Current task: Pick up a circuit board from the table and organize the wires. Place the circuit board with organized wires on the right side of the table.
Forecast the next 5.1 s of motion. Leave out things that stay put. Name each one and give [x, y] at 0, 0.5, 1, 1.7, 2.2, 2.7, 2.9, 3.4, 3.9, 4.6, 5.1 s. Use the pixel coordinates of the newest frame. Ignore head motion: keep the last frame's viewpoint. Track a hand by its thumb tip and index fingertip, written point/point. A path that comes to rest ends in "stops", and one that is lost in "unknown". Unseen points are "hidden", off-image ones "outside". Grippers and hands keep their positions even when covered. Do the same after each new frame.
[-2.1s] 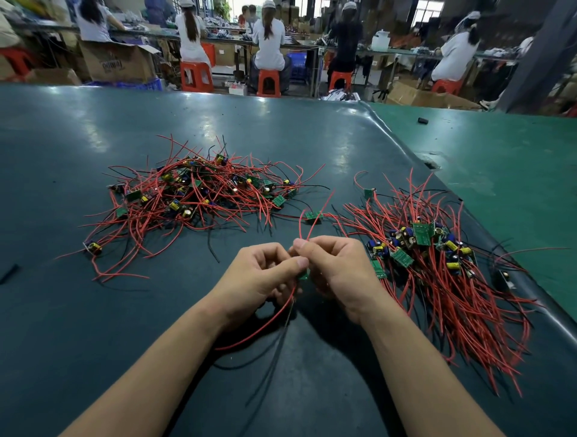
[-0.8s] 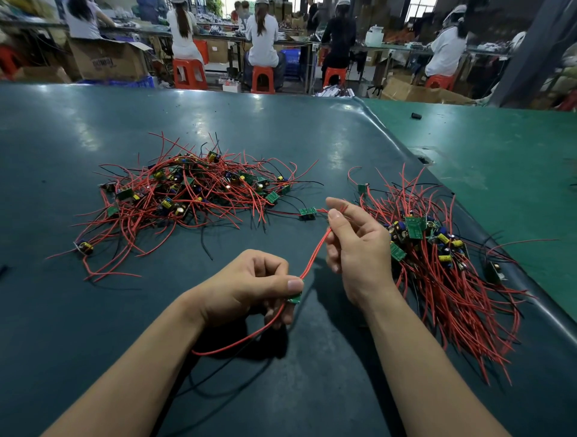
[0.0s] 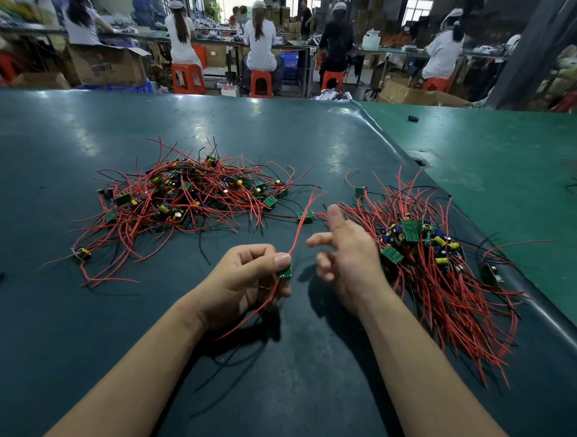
small green circuit board with red wires: [285, 272] [288, 293] [286, 268] [275, 234] [363, 201] [397, 215] stops
small green circuit board with red wires: [164, 209] [164, 209] [164, 209] [164, 209] [164, 209] [164, 209] [164, 209] [164, 209] [210, 217] [279, 228] [306, 225]
left hand: [291, 267]/[271, 274] [298, 283]/[271, 290] [293, 260]/[281, 274] [270, 231]/[265, 251] [247, 216]/[259, 233] [236, 229]/[234, 228] [222, 236]/[203, 208] [188, 234]/[179, 211] [177, 235]/[170, 221] [266, 230]/[274, 215] [287, 248]/[271, 262]
right hand: [330, 204]/[326, 217] [326, 214]/[314, 225] [331, 206]/[294, 231] [272, 245]/[272, 242] [368, 206]/[346, 209] [324, 244]/[313, 225] [321, 243]/[310, 224] [321, 243]/[306, 225] [325, 243]/[312, 226] [281, 230]/[275, 220] [314, 217]/[315, 212]

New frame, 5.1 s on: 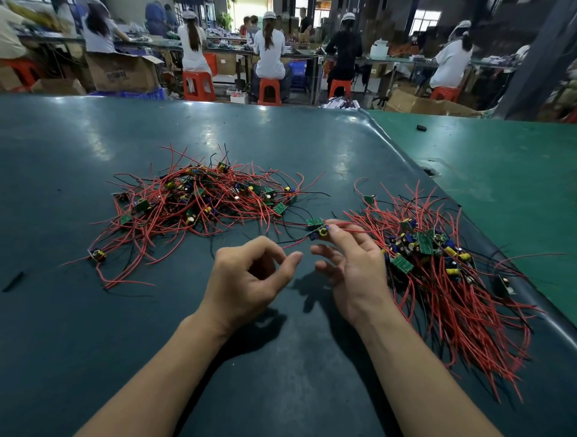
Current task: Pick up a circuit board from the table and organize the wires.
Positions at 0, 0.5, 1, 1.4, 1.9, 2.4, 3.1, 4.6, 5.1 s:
small green circuit board with red wires: [319, 233] [304, 237] [299, 234] [289, 232] [290, 236] [289, 235] [273, 226] [302, 281] [287, 254]
left hand: [299, 255]/[283, 269] [297, 245]/[300, 218] [297, 241]/[298, 240] [281, 232]/[285, 243] [283, 233]/[286, 249] [281, 232]/[285, 243] [267, 227]/[273, 235] [306, 279]/[292, 289] [297, 252]/[283, 259]
right hand: [325, 225]/[326, 221] [310, 239]/[308, 234] [305, 231]/[298, 240] [334, 222]/[323, 227] [362, 231]/[352, 217] [346, 218]/[328, 231] [410, 217]/[362, 243] [355, 223]/[350, 212] [330, 218]/[303, 238]

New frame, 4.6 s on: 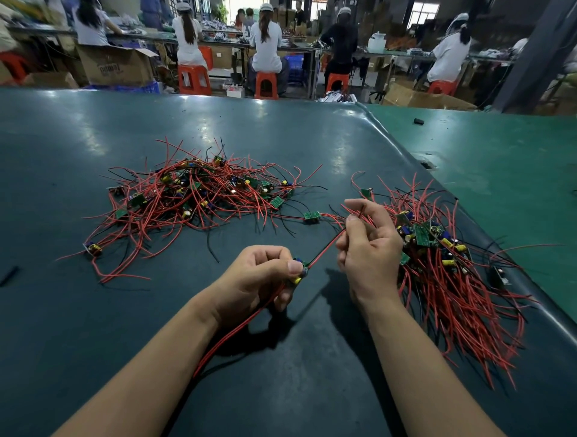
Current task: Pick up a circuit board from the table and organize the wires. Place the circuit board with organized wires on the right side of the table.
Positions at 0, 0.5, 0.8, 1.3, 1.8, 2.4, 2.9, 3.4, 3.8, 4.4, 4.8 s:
small green circuit board with red wires: [298, 273] [284, 246] [295, 275] [275, 224] [275, 216] [283, 209] [380, 256] stops
left hand: [302, 270]/[289, 280] [294, 244]/[280, 251] [302, 269]/[287, 279] [274, 224]/[283, 226] [267, 218]/[268, 221] [285, 223]/[278, 216] [364, 272]/[369, 269] [231, 225]/[227, 211] [174, 209]/[179, 202] [218, 184]/[211, 186] [282, 209]/[280, 217]
right hand: [351, 215]/[346, 204] [327, 210]/[300, 231] [323, 220]/[313, 225] [282, 246]/[278, 232] [332, 210]/[317, 218] [272, 270]/[281, 281] [320, 304]/[322, 291] [279, 258]/[281, 276] [280, 256]/[281, 275] [282, 256]/[281, 275] [331, 214]/[298, 234]

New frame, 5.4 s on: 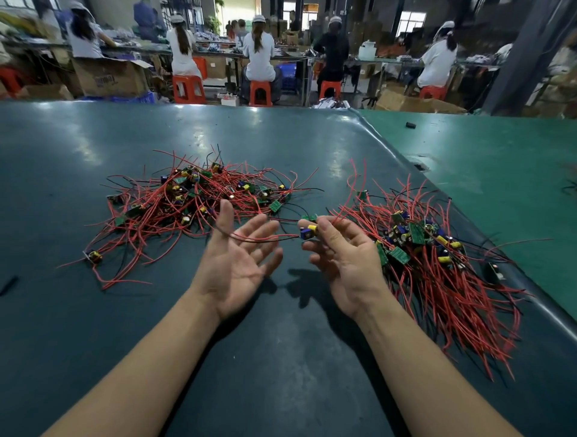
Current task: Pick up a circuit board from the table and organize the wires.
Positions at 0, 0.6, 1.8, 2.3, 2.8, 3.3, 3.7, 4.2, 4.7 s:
small green circuit board with red wires: [309, 232] [285, 237] [292, 285] [291, 267] [296, 277] [295, 277] [299, 279] [303, 286] [301, 287]
left hand: [222, 203]/[270, 218] [281, 239]/[283, 228] [302, 280]/[287, 279] [298, 265]/[288, 269] [302, 269]/[290, 274] [300, 268]/[293, 276] [300, 272]/[302, 277] [307, 280]/[309, 287] [310, 285]/[306, 289]
right hand: [316, 223]/[319, 220] [298, 249]/[292, 217] [346, 213]/[338, 220] [342, 207]/[323, 219] [314, 230]/[310, 237] [333, 225]/[326, 228] [337, 217]/[336, 236] [352, 219]/[355, 221] [365, 213]/[360, 219]

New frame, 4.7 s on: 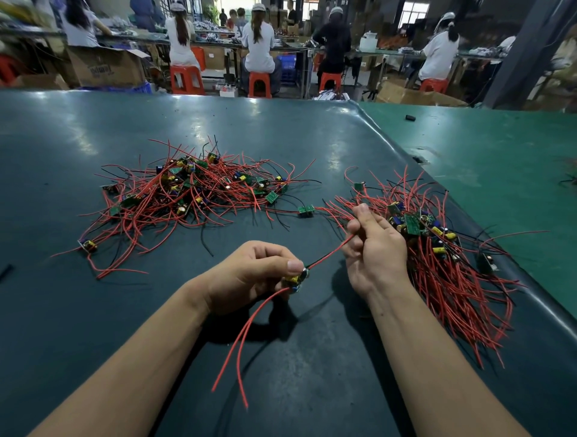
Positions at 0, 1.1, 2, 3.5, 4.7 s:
small green circuit board with red wires: [296, 277] [270, 213] [289, 237] [273, 226] [271, 217]
left hand: [304, 274]/[300, 278] [270, 226]/[260, 214] [299, 249]/[287, 226] [282, 233]/[273, 221] [267, 217]/[269, 218]
right hand: [361, 204]/[356, 210] [289, 222]/[280, 227] [301, 221]/[303, 233] [383, 191]/[354, 196] [329, 213]/[321, 203]

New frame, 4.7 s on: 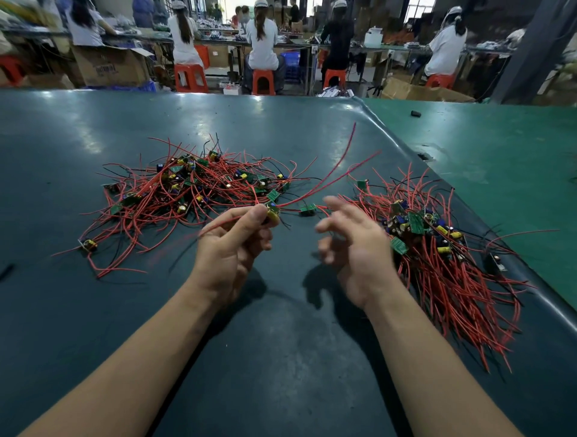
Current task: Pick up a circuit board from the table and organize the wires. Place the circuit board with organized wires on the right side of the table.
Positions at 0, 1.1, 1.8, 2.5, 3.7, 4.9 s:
small green circuit board with red wires: [271, 215] hidden hidden [377, 246] [377, 246] hidden
small green circuit board with red wires: [181, 208] [181, 208] [181, 208] [264, 209] [293, 240] [290, 247]
left hand: [266, 216]/[269, 217] [242, 213]/[238, 228] [185, 224]/[173, 207] [254, 218]/[255, 217] [298, 250]/[297, 242] [291, 256]/[289, 250]
right hand: [331, 211]/[322, 202] [355, 211]/[332, 224] [346, 218]/[335, 218] [306, 210]/[284, 233] [312, 213]/[306, 224] [363, 203]/[360, 199]

